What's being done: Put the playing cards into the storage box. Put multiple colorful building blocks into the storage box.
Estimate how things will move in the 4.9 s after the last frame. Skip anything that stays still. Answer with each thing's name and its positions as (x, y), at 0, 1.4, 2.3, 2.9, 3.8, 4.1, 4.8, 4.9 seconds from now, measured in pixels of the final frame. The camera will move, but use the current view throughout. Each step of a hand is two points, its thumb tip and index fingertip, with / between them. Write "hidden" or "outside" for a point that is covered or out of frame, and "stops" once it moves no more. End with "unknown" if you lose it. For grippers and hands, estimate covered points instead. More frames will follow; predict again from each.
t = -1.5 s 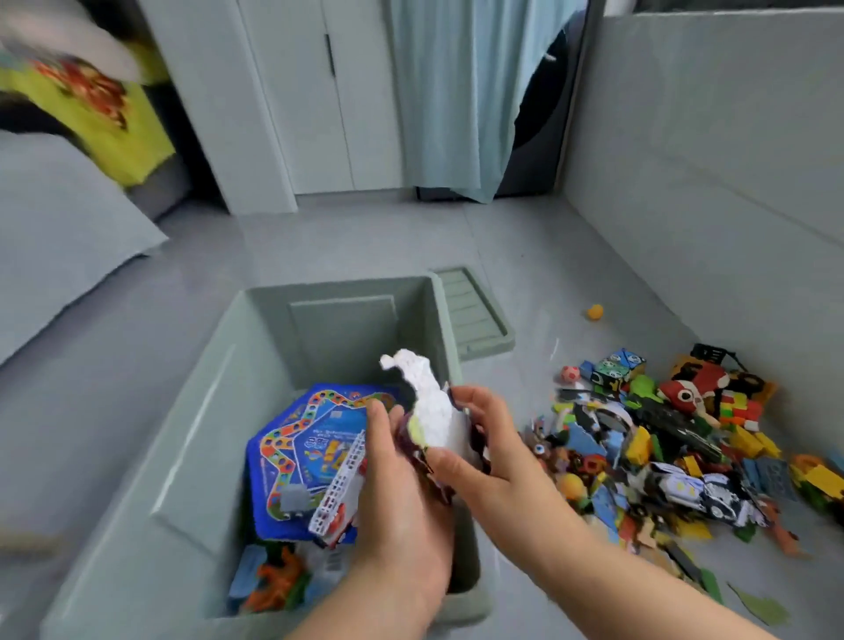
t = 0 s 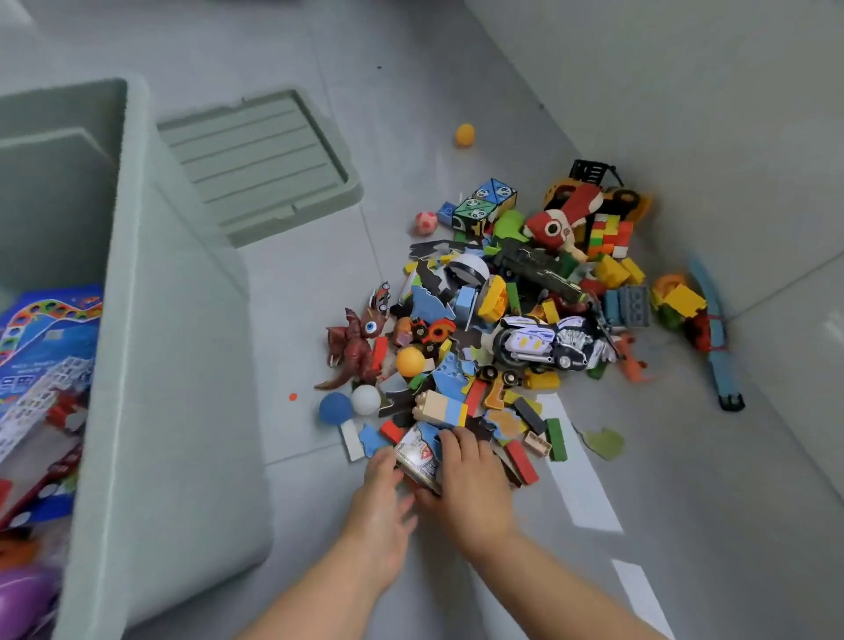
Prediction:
pack of playing cards: (419, 455) (89, 423) (55, 445) stops
red rectangular block: (521, 462) hidden (516, 456) (448, 543) (423, 495) hidden hidden hidden
tan and blue puzzle piece: (505, 424) (505, 424) (505, 424) (505, 424) (436, 540) (413, 507) (410, 496) (393, 504)
yellow rectangular block: hidden hidden hidden (524, 447) (524, 447) (486, 439) (394, 542) (380, 548)
green rectangular block: hidden hidden (484, 508) (484, 508) (484, 508) (484, 508) (478, 509) (486, 491)
left hand: (396, 451)/(403, 445) outside (431, 497)/(472, 507) (428, 467)/(468, 468) (396, 473)/(441, 459) (378, 472)/(410, 455) (371, 466)/(401, 445) (358, 476)/(391, 457)
right hand: (412, 507)/(438, 448) outside (487, 494)/(514, 429) (458, 515)/(478, 491) (407, 601)/(409, 535) (498, 450)/(498, 418) (490, 511)/(474, 477) (493, 497)/(489, 477)

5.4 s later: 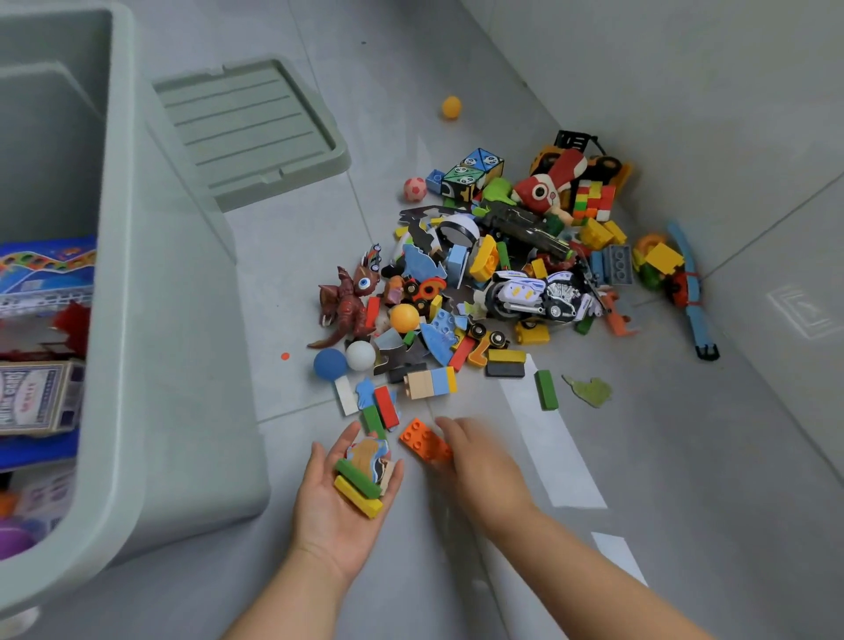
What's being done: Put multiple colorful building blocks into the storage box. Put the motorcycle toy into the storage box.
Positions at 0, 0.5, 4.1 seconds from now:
tan and blue puzzle piece: (368, 458) (350, 456) hidden
yellow rectangular block: (357, 497) (340, 497) hidden
green rectangular block: (357, 479) (337, 477) hidden
flat orange studded brick: (425, 441) (418, 487) hidden
tan, blue and yellow brick stack: (431, 383) (431, 383) (424, 452)
left hand: (326, 434)/(364, 418) (301, 436)/(343, 419) (397, 378)/(438, 384)
right hand: (431, 449)/(436, 408) (410, 525)/(433, 457) (510, 391)/(523, 366)

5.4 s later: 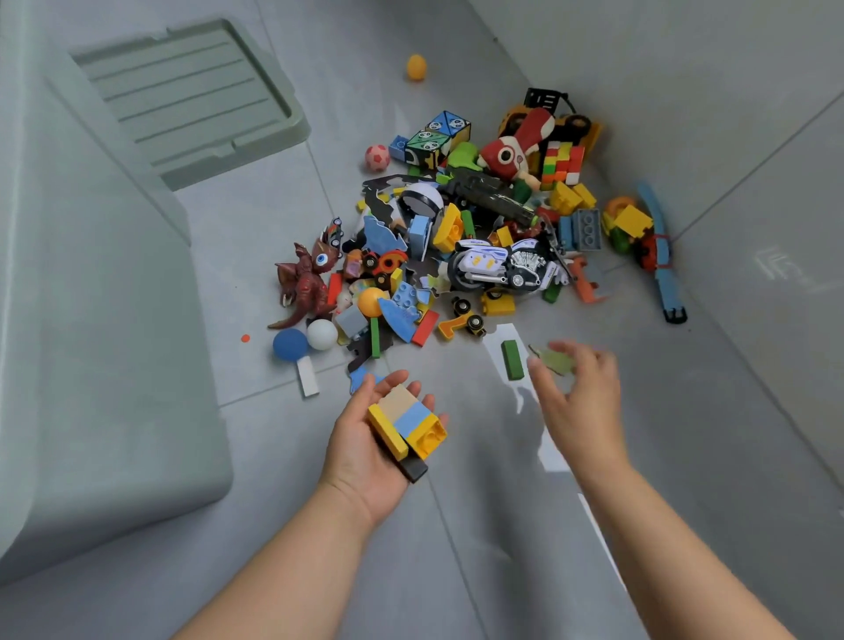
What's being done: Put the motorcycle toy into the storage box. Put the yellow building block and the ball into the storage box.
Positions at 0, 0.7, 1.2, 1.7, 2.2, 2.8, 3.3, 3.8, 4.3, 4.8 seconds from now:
tan, blue and yellow brick stack: (413, 420) (408, 423) (399, 420) (66, 264) hidden hidden hidden hidden hidden hidden
yellow and black block pair: (394, 441) (390, 442) (383, 438) (151, 337) hidden hidden hidden hidden hidden hidden
light green puzzle piece: (555, 359) (499, 354) (495, 358) outside outside hidden hidden hidden hidden hidden
green rectangular block: (512, 359) (513, 367) (506, 365) outside hidden hidden hidden hidden hidden hidden
white toy motorcycle: (505, 265) (505, 265) (505, 265) (505, 265) (505, 265) (505, 265) (502, 285) (449, 364) outside outside
left hand: (378, 369)/(411, 374) (368, 378)/(404, 373) (352, 373)/(392, 369) outside/(36, 150) outside (390, 345)/(445, 347) (430, 294)/(437, 311) (466, 363)/(424, 342) outside outside
right hand: (523, 357)/(542, 338) (500, 365)/(509, 343) (508, 368)/(513, 346) outside outside (539, 363)/(546, 343) (498, 304)/(506, 266) (575, 327)/(572, 317) (277, 368)/(264, 321) outside

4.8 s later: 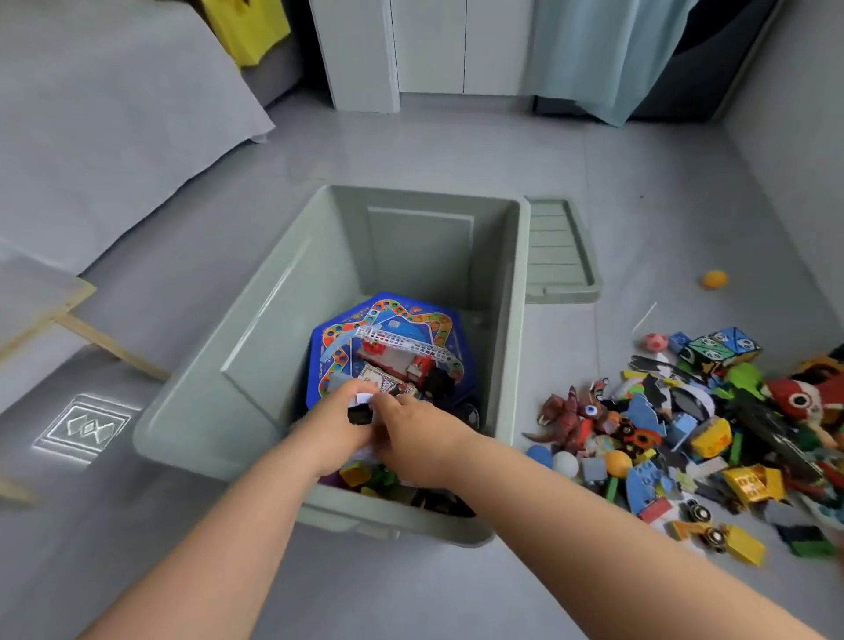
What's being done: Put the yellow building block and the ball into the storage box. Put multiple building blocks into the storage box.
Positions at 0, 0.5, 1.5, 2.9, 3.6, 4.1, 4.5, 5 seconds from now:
white toy motorcycle: (363, 409) (351, 462) stops
small yellow toy digger: (698, 527) (698, 527) (695, 536) (584, 538) (459, 368) hidden hidden hidden
yellow square brick: (744, 545) (744, 545) (737, 558) (572, 549) (467, 411) hidden hidden hidden
orange ping-pong ball: (617, 463) (617, 463) (617, 463) (659, 473) (496, 325) hidden hidden hidden
green rectangular block: (612, 488) (612, 488) (612, 488) (650, 503) (520, 375) (473, 398) (445, 412) hidden
left hand: (382, 419)/(381, 395) (576, 439)/(598, 402) (649, 538)/(656, 536) (573, 501)/(574, 506) (423, 331)/(463, 333) (378, 366)/(412, 363) (689, 536)/(733, 565) (684, 521)/(711, 532)
right hand: (373, 445)/(372, 392) (649, 563)/(614, 526) (707, 545)/(708, 532) (634, 516)/(645, 487) (488, 396)/(490, 369) (458, 408)/(432, 368) (752, 587)/(753, 563) (732, 488)/(746, 464)

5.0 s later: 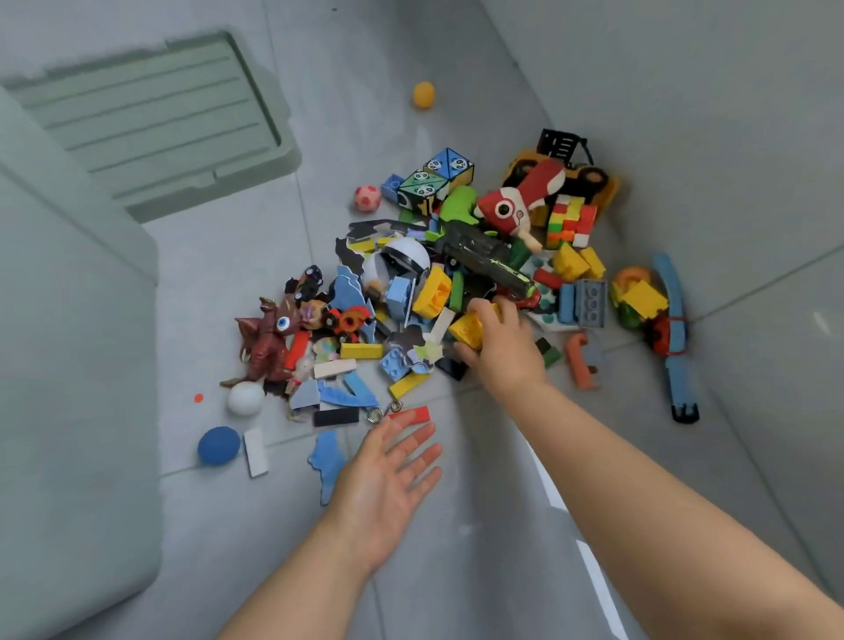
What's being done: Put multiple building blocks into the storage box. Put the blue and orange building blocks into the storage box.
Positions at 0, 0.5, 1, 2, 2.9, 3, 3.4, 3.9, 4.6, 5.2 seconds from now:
bunch of chunky yellow bricks: (468, 330) (417, 465) (377, 458) (339, 481) hidden hidden hidden hidden hidden hidden
black and green block pair: (547, 351) (547, 351) (525, 360) hidden hidden hidden hidden hidden hidden hidden
orange and gray block: (583, 360) (583, 360) (583, 360) (583, 360) (583, 360) (583, 360) (583, 360) (583, 364) (492, 456) (475, 477)
blue and red toy watch: (671, 335) (671, 335) (671, 335) (671, 335) (671, 335) (671, 335) (671, 335) (671, 335) (654, 340) (489, 440)
left hand: (396, 414)/(429, 410) (383, 418)/(444, 416) (349, 426)/(405, 413) (318, 445)/(380, 426) unknown
right hand: (462, 338)/(471, 304) (407, 488)/(403, 443) (508, 368)/(522, 336) (436, 372)/(432, 343) outside outside (474, 408)/(462, 394) (568, 371)/(587, 358) (659, 384)/(667, 347) (613, 316)/(657, 256)

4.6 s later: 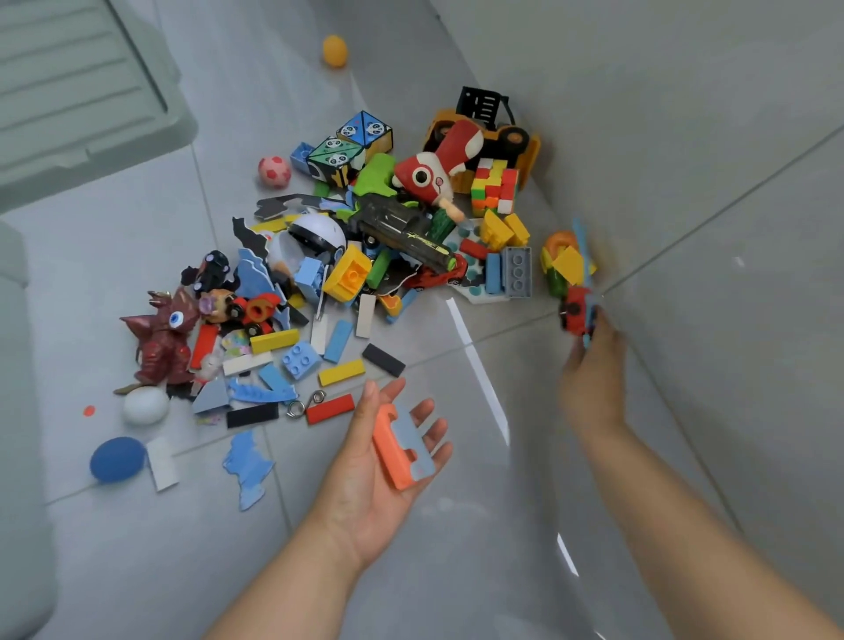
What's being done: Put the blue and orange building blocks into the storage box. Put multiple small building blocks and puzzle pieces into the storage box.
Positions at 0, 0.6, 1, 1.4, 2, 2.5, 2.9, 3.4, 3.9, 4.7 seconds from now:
orange and gray block: (402, 446) (383, 471) (351, 512) hidden hidden hidden hidden hidden hidden hidden
blue and red toy watch: (579, 306) (410, 426) (390, 451) (65, 502) outside stops
toy fruit and yellow brick bunch: (564, 261) (558, 262) (544, 292) outside hidden hidden hidden hidden hidden hidden
red rectangular block: (330, 409) (330, 409) (330, 409) (330, 409) (330, 409) (330, 409) (322, 417) (220, 523) (185, 534) (136, 557)
yellow rectangular block: (340, 372) (340, 372) (340, 372) (340, 372) (340, 372) (340, 372) (336, 393) (218, 484) (181, 503) (137, 521)
black rectangular block: (252, 414) (252, 414) (252, 414) (252, 414) (252, 414) (252, 414) (252, 414) (252, 414) (256, 415) (162, 552)
curved blue puzzle piece: (261, 392) (261, 392) (261, 392) (261, 392) (261, 392) (261, 392) (261, 392) (261, 392) (267, 404) (165, 567)
jagged light blue puzzle piece: (247, 467) (247, 467) (247, 467) (247, 467) (247, 467) (247, 467) (224, 471) (122, 528) (122, 528) (208, 496)
left hand: (376, 380)/(414, 370) (390, 392)/(402, 381) (351, 418)/(376, 395) unknown
right hand: (583, 350)/(591, 312) (537, 284)/(577, 219) (541, 306)/(540, 264) unknown

